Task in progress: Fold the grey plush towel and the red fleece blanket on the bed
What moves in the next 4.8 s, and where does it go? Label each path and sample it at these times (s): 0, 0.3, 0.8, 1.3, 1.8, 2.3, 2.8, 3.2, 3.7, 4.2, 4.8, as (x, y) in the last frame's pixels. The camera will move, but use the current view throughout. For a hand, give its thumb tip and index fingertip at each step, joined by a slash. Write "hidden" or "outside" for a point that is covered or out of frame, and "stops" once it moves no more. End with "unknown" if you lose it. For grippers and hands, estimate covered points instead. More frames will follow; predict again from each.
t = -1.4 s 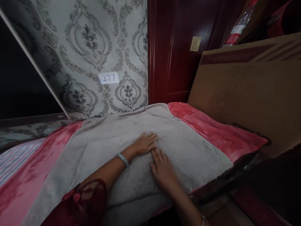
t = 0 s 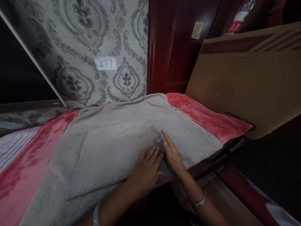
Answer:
left hand: (162, 174)/(164, 158) (149, 170)/(148, 153) (164, 159)/(165, 145) (140, 147)/(137, 136) (153, 133)/(156, 127) (155, 149)/(158, 137) (151, 147)/(151, 135) (108, 144)/(107, 134) (117, 170)/(118, 152) (80, 184)/(77, 167) (88, 171)/(87, 158)
right hand: (162, 144)/(159, 133) (153, 154)/(153, 138) (165, 153)/(162, 139) (166, 155)/(162, 142) (166, 156)/(160, 147) (166, 156)/(161, 148) (157, 142)/(152, 128) (143, 143)/(144, 133) (143, 142)/(144, 132) (144, 141)/(145, 131) (155, 136)/(155, 129)

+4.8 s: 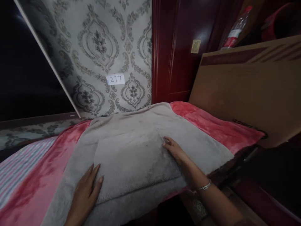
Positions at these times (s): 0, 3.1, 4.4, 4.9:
small folded grey plush towel: (133, 160) hidden outside outside
left hand: (100, 179)/(99, 165) outside outside outside

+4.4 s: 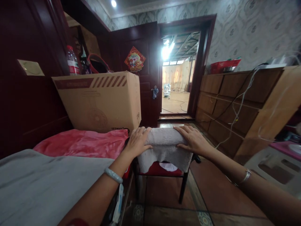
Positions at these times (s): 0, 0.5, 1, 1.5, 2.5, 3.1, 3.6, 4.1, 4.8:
small folded grey plush towel: (165, 143) (165, 146) (163, 147) (173, 156) hidden hidden hidden hidden hidden
large grey plush towel: (38, 185) (38, 185) (38, 185) (38, 185) (38, 185) (38, 185) outside outside hidden
left hand: (151, 147)/(152, 130) (142, 152)/(146, 130) (94, 204)/(104, 178) outside unknown
right hand: (177, 144)/(172, 127) (180, 148)/(173, 128) (184, 146)/(174, 127) (128, 176)/(117, 160) outside outside unknown

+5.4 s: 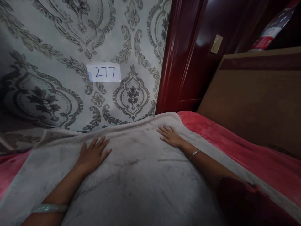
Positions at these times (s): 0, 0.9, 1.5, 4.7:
large grey plush towel: (136, 173) (136, 167) (136, 166) outside
left hand: (109, 150)/(108, 140) (106, 149)/(103, 140) (104, 147)/(100, 139) unknown
right hand: (159, 138)/(156, 131) (180, 123)/(180, 120) (161, 138)/(157, 130) unknown

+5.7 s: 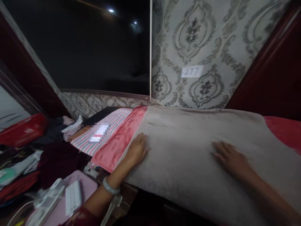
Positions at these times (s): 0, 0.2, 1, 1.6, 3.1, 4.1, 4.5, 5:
large grey plush towel: (207, 154) (207, 154) (202, 142) (199, 136) (207, 147) (209, 154) (209, 145) (209, 145)
left hand: (147, 148)/(146, 136) (162, 140)/(161, 129) (150, 117)/(148, 115) (147, 109)/(145, 110) (147, 128)/(146, 121) (128, 147)/(129, 141) (149, 143)/(151, 136) (194, 145)/(195, 136)
right hand: (219, 151)/(216, 145) (188, 136)/(188, 129) (179, 138)/(180, 130) (180, 138)/(180, 130) unknown

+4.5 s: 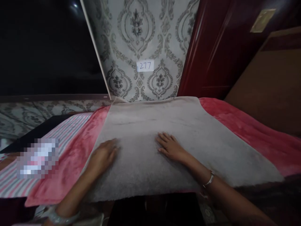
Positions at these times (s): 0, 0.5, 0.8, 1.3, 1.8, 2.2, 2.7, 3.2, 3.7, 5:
large grey plush towel: (165, 138) (165, 138) (165, 138) (165, 138) (165, 138) (165, 138) (165, 138) (159, 130) (156, 130) (156, 130)
left hand: (114, 150)/(116, 140) (158, 135)/(158, 127) (135, 124)/(132, 121) (143, 128)/(142, 121) (142, 127)/(141, 120) (142, 124)/(141, 119) (142, 123)/(140, 119) (142, 123)/(141, 120) (143, 124)/(140, 120) (141, 115)/(140, 110)
right hand: (159, 148)/(155, 138) (182, 136)/(183, 129) (182, 136)/(183, 129) (166, 135)/(164, 127) (225, 131)/(229, 127) (242, 146)/(244, 141) (248, 155)/(250, 147) (270, 162)/(271, 164) (265, 158)/(266, 149) (173, 115)/(171, 110)

